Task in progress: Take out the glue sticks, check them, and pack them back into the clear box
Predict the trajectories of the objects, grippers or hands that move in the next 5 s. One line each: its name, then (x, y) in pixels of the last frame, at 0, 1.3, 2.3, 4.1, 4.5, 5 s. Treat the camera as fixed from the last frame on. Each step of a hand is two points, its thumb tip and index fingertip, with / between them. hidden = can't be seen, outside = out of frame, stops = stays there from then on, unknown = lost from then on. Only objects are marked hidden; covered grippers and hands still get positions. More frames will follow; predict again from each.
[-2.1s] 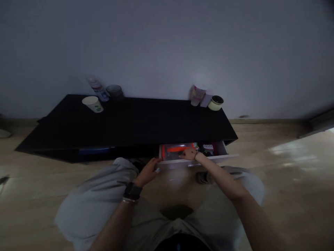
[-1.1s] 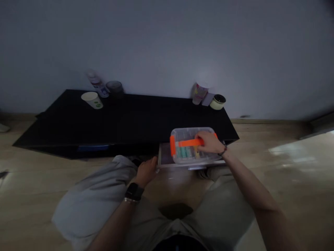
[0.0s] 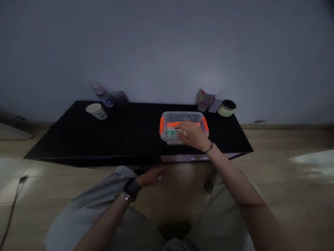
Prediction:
clear box with orange latches: (184, 130) (180, 129) (178, 128) (161, 123) stops
clear lid with orange handle: (184, 125) (180, 124) (178, 124) (217, 130) (213, 129) (214, 129)
green and white glue stick: hidden hidden hidden (169, 123) (166, 122) (168, 114)
green and white glue stick: hidden hidden hidden (165, 125) (148, 124) (148, 124)
green and white glue stick: hidden hidden hidden (156, 127) (144, 122) (144, 122)
yellow glue stick: hidden (191, 131) (185, 130) (172, 120) (162, 111) (162, 111)
white glue stick cap: hidden hidden hidden (167, 119) (164, 119) (168, 109)
white glue stick cap: hidden hidden hidden (163, 122) (146, 120) (146, 120)
white glue stick cap: hidden hidden hidden (157, 123) (141, 116) (141, 116)
yellow glue stick cap: hidden hidden hidden (170, 118) (160, 109) (160, 109)
left hand: (164, 177)/(167, 174) (157, 127)/(156, 126) (155, 125)/(156, 130) (142, 129)/(143, 132) (134, 129)/(130, 124) (154, 138)/(157, 133)
right hand: (178, 132)/(174, 129) (203, 124)/(201, 127) (177, 125)/(181, 123) (213, 129)/(219, 127) (209, 122)/(212, 121) unknown

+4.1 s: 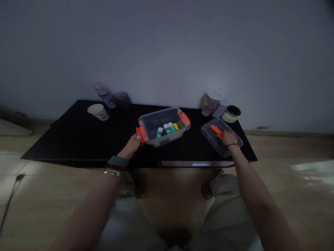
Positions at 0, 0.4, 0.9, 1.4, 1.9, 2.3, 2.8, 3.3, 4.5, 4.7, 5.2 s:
clear box with orange latches: (163, 128) (163, 127) (162, 126) (161, 124) (154, 123) stops
green and white glue stick: (172, 128) (169, 127) (172, 119) (175, 110) (182, 150) (183, 154) (170, 151) (180, 150) (200, 134) stops
green and white glue stick: (168, 130) (151, 129) (151, 129) (151, 129) (151, 129) (151, 129) (151, 129) (151, 129) (148, 123) (156, 116) (180, 152)
green and white glue stick: (159, 133) (147, 128) stops
yellow glue stick: (176, 127) (166, 118) stops
white glue stick cap: (170, 124) (167, 124) (172, 113) (178, 102) (187, 141) (190, 143) (188, 138) (182, 130) stops
white glue stick cap: (166, 126) (149, 125) (149, 125) (149, 125) (149, 125) (149, 125) (149, 125) (149, 125) (146, 119) (154, 106) (187, 142)
white glue stick cap: (160, 130) (145, 123) stops
yellow glue stick cap: (175, 124) (163, 115) stops
left hand: (144, 133)/(145, 136) (136, 134)/(132, 127) (157, 144)/(160, 139) (155, 139)/(157, 136) (184, 152)/(185, 149) (184, 151)/(186, 163) (175, 148)/(175, 153) (181, 162)/(181, 151) (177, 153)/(181, 150) (169, 142)/(172, 142) (178, 151)/(179, 161)
right hand: (217, 135)/(223, 133) (212, 128)/(215, 127) unknown

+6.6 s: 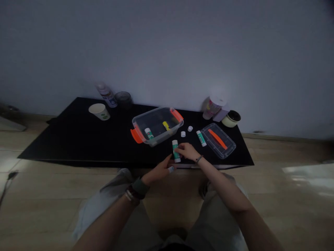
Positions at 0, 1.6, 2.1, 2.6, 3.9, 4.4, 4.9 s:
green and white glue stick: (176, 151) (190, 132) stops
green and white glue stick: (150, 134) (172, 134) (179, 161) (174, 164) (181, 145) (184, 146) (184, 146)
white glue stick cap: (148, 130) (177, 123) (186, 150) hidden (190, 136) (175, 136) (175, 136)
left hand: (178, 168)/(176, 155) (171, 149)/(168, 138) (183, 159)/(186, 162) (174, 159)/(175, 171) (176, 149)/(176, 140) (178, 151)/(179, 147) (178, 150)/(177, 148)
right hand: (172, 149)/(177, 153) (172, 127)/(173, 123) (180, 148)/(183, 152) (212, 124)/(211, 129) (188, 140)/(190, 136) (165, 115)/(164, 114) (155, 117)/(156, 117)

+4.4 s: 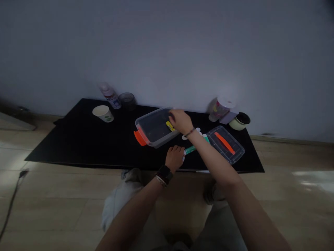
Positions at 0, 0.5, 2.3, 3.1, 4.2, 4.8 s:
yellow glue stick: (170, 126) (169, 130) (178, 175) (187, 140) (191, 144) (191, 144)
yellow glue stick cap: (168, 123) hidden hidden (204, 147) stops
left hand: (184, 155)/(184, 151) (183, 155)/(182, 152) (184, 164)/(182, 182) (187, 146)/(182, 144) (172, 183)/(173, 182) (180, 235)/(171, 235)
right hand: (171, 118)/(170, 116) (160, 120)/(161, 119) unknown

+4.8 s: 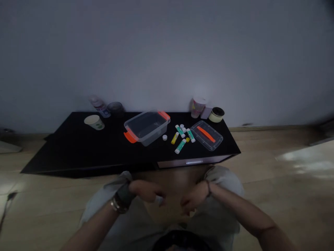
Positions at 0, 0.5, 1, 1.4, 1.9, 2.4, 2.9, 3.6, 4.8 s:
green and white glue stick: (181, 146) (181, 146) (181, 146) (181, 146) (180, 148) (172, 149) (163, 145) (161, 146) (171, 154)
white glue stick cap: (165, 137) (165, 137) (165, 137) (165, 137) (165, 137) (165, 137) (165, 137) (174, 136) (176, 145)
left hand: (166, 202)/(159, 205) (150, 121)/(155, 137) (153, 129)/(155, 142) (153, 128)/(156, 142) (171, 140)/(170, 152) (172, 144)/(174, 150) (161, 137)/(165, 140) (164, 141)/(163, 146) (173, 148)/(176, 154)
right hand: (182, 213)/(192, 214) (201, 120)/(195, 134) (196, 128)/(194, 142) (193, 127)/(191, 140) (177, 151)/(177, 145) (171, 158)/(169, 151) (170, 142)/(168, 139) (172, 138)/(171, 137) (176, 143)/(176, 144)

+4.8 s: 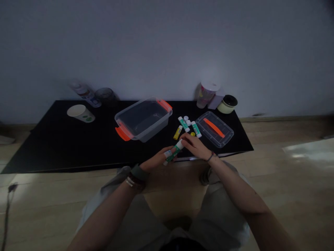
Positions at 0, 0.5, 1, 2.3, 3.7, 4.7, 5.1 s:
green and white glue stick: (174, 153) (176, 152) (175, 155) (175, 159) (136, 113) hidden hidden
white glue stick cap: (181, 144) (182, 144) (184, 144) (184, 148) (129, 104) hidden hidden
left hand: (178, 149)/(180, 154) (181, 150)/(180, 156) (181, 150)/(183, 155) (181, 151)/(183, 159) (143, 114)/(133, 97) (149, 122)/(145, 122) (163, 126)/(161, 122)
right hand: (181, 141)/(180, 143) (180, 141)/(180, 147) (179, 142)/(180, 147) (177, 148)/(180, 151) (179, 143)/(176, 140) (176, 148)/(178, 143) (189, 130)/(189, 129)

